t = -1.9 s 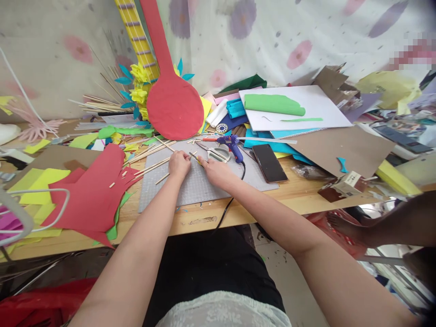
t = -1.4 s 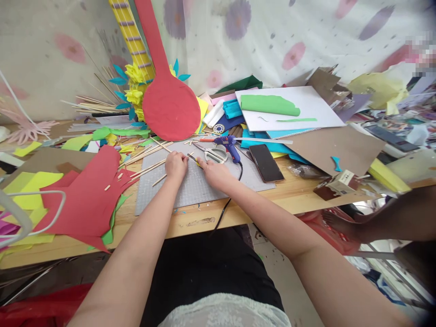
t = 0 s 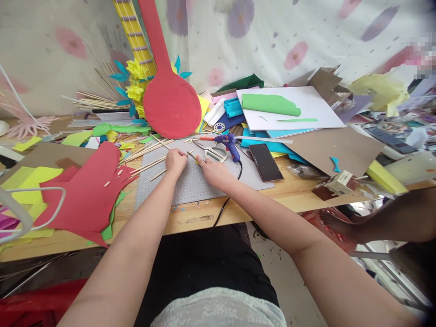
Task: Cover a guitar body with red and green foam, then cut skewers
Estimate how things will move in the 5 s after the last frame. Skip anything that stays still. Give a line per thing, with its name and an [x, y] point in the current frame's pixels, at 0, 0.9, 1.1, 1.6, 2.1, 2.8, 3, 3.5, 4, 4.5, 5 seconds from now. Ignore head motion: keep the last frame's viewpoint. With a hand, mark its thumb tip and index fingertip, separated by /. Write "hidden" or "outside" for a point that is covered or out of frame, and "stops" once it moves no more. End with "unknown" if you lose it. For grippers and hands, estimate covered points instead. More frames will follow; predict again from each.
yellow and black utility knife: [198, 161] [197, 162] [196, 161] [197, 160] [196, 159] [199, 160] [199, 159] [203, 154] [189, 166] [187, 161] [187, 161]
wooden skewer: [163, 172] [163, 173] [163, 172] [164, 170] [164, 170] [163, 171] [163, 170] [157, 171] [146, 169] [177, 155] [179, 152]
left hand: [185, 157]/[185, 157] [184, 156]/[184, 157] [185, 156]/[184, 158] [184, 155]/[186, 156] [185, 155]/[186, 157] [185, 155]/[185, 156] [184, 155]/[185, 156] [179, 153]/[179, 154] [176, 159]/[177, 158] [179, 153]/[175, 158] [179, 150]/[175, 155]
right hand: [207, 167]/[197, 156] [206, 167]/[197, 155] [206, 168]/[197, 156] [204, 165]/[196, 154] [201, 163]/[194, 152] [204, 165]/[196, 154] [200, 163]/[194, 153] [206, 159]/[201, 148] [181, 158]/[185, 154] [183, 151]/[186, 151] [182, 148]/[186, 150]

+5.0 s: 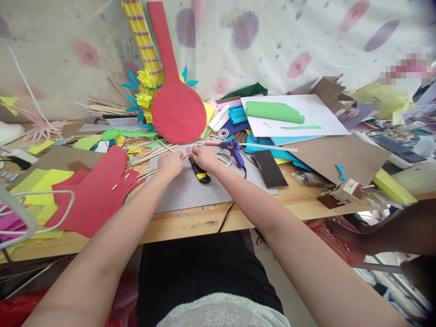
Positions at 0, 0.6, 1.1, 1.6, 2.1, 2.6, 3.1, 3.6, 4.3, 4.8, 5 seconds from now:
white-handled scissors: [221, 158] [221, 158] [221, 158] [209, 154] [203, 152] [189, 157] [189, 162] stops
wooden skewer: [185, 157] [174, 159] [155, 171] [155, 176] [155, 176] [156, 175] stops
right hand: [188, 153]/[192, 155] [197, 152]/[196, 155] [201, 147]/[198, 141] [217, 159]/[216, 155] [210, 158]/[213, 153] [194, 166]/[198, 160] [188, 173]/[194, 164] [187, 173]/[193, 166] [188, 173]/[196, 167] [187, 174]/[194, 168] [188, 171]/[195, 166]

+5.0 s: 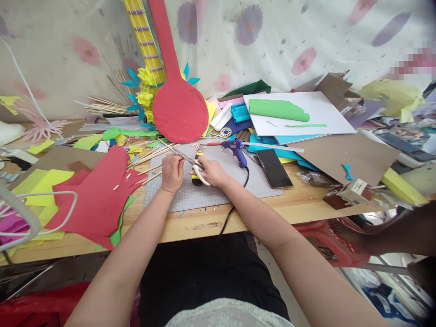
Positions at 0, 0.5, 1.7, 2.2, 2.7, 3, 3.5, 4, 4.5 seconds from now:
yellow and black utility knife: [198, 173] [198, 173] [200, 161] [202, 161] [203, 160] [205, 168] stops
white-handled scissors: [193, 163] [213, 156] [225, 161] stops
wooden skewer: [160, 174] [150, 179] hidden hidden hidden hidden hidden hidden hidden
bunch of cut wooden skewers: [150, 170] [150, 170] [166, 164] [165, 146] [165, 148] [170, 143] [176, 152] [184, 142] [189, 139]
left hand: [182, 161]/[184, 161] [179, 158]/[176, 167] [172, 167]/[172, 167] [170, 152]/[169, 150] [167, 147]/[165, 148] [176, 136]/[174, 139] [188, 152]/[189, 152] [194, 155]/[194, 156] [195, 156]/[194, 160]
right hand: [190, 171]/[197, 166] [214, 162]/[220, 156] [199, 169]/[204, 157] [202, 169]/[205, 158] [201, 167]/[206, 158] [199, 161]/[195, 151] [217, 120]/[219, 127] [188, 136]/[193, 138] [189, 141]/[192, 146]

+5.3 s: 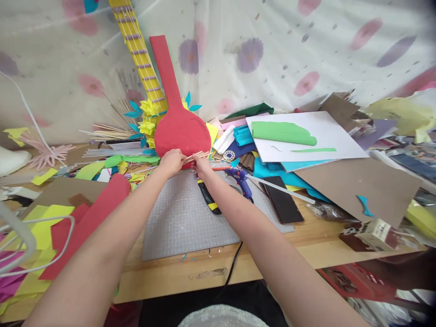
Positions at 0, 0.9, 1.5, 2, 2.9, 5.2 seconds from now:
bunch of cut wooden skewers: [191, 158] [193, 150] [190, 148] [191, 147] [190, 148] [192, 151]
left hand: [186, 160]/[186, 163] [185, 153]/[183, 153] [183, 147]/[183, 144] [184, 147]/[184, 148] [181, 157]/[185, 153] [180, 153]/[180, 153]

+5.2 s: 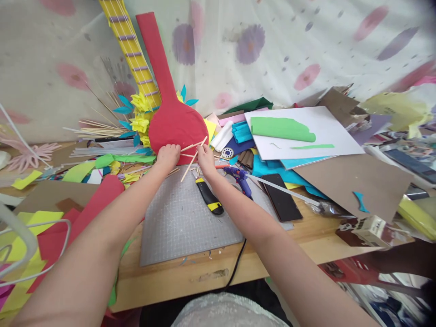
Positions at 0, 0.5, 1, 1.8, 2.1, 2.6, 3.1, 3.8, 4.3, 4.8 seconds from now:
white-handled scissors: [229, 183] [229, 183] [229, 183] [229, 183] [229, 183] [218, 183] [217, 183] [203, 193] [199, 190] hidden
bunch of cut wooden skewers: [191, 153] [184, 214] [171, 237] [167, 226] [177, 240] stops
wooden skewer: hidden hidden hidden [165, 176] [165, 176] [168, 171] [168, 183] [168, 209] [174, 194] [176, 194]
left hand: [176, 152]/[176, 151] [184, 175]/[186, 167] [187, 182]/[186, 174] [167, 194]/[165, 187] [163, 185]/[160, 183] [163, 176]/[164, 175] [172, 184]/[172, 185] [184, 192]/[184, 190] [190, 185]/[190, 189] [189, 185]/[187, 189]
right hand: [198, 146]/[199, 151] [174, 167]/[178, 159] [171, 170]/[174, 175] [202, 188]/[201, 185] [205, 190]/[204, 185] [225, 193]/[222, 189] [225, 189]/[225, 185] [195, 204]/[202, 206] [190, 196]/[199, 203] unknown

